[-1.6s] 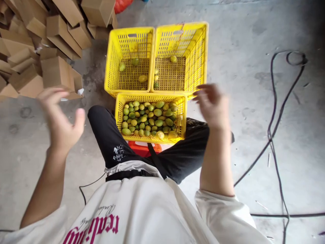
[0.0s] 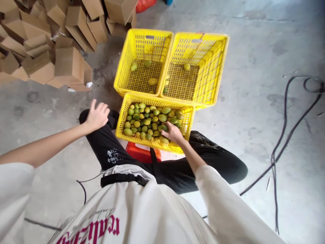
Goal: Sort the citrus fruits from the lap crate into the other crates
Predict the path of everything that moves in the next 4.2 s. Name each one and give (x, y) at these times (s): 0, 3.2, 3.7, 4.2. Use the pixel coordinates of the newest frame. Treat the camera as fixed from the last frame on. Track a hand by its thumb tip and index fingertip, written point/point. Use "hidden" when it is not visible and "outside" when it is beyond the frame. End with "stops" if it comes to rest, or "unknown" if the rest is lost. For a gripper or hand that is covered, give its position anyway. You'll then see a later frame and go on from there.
large yellow-green citrus fruit: hidden (154, 152) (148, 108) (150, 106)
small dark green citrus fruit: hidden (183, 121) (181, 107) (172, 103)
left hand: (107, 116)/(109, 113) (175, 151)/(175, 152) (152, 112)/(148, 102) (156, 95)/(156, 98)
right hand: (161, 130)/(163, 125) (178, 124)/(184, 117) (178, 106)/(180, 104) (176, 91)/(171, 99)

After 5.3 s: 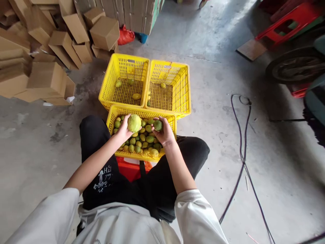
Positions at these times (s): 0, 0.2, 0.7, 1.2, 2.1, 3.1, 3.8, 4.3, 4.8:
small dark green citrus fruit: (158, 125) (153, 126) (152, 123) (151, 123) (151, 124) stops
left hand: (130, 114)/(134, 116) (132, 118)/(139, 118) (133, 115)/(136, 117) (138, 115)/(137, 119) (138, 116)/(136, 118) (133, 115)/(135, 118) (136, 117)/(136, 120) (135, 118)/(137, 119) (139, 117)/(137, 120)
right hand: (157, 116)/(156, 119) (154, 118)/(152, 120) (153, 116)/(152, 119) (151, 116)/(151, 118) (149, 115)/(151, 118) (152, 116)/(150, 120) (151, 115)/(150, 120) (149, 117)/(150, 120) (151, 118)/(151, 121)

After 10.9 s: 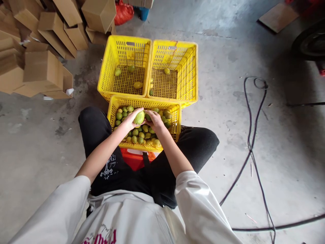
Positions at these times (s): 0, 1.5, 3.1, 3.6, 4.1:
left hand: (144, 108)/(142, 109) (139, 108)/(139, 111) (137, 104)/(139, 109) (144, 107)/(142, 110) (139, 105)/(141, 109)

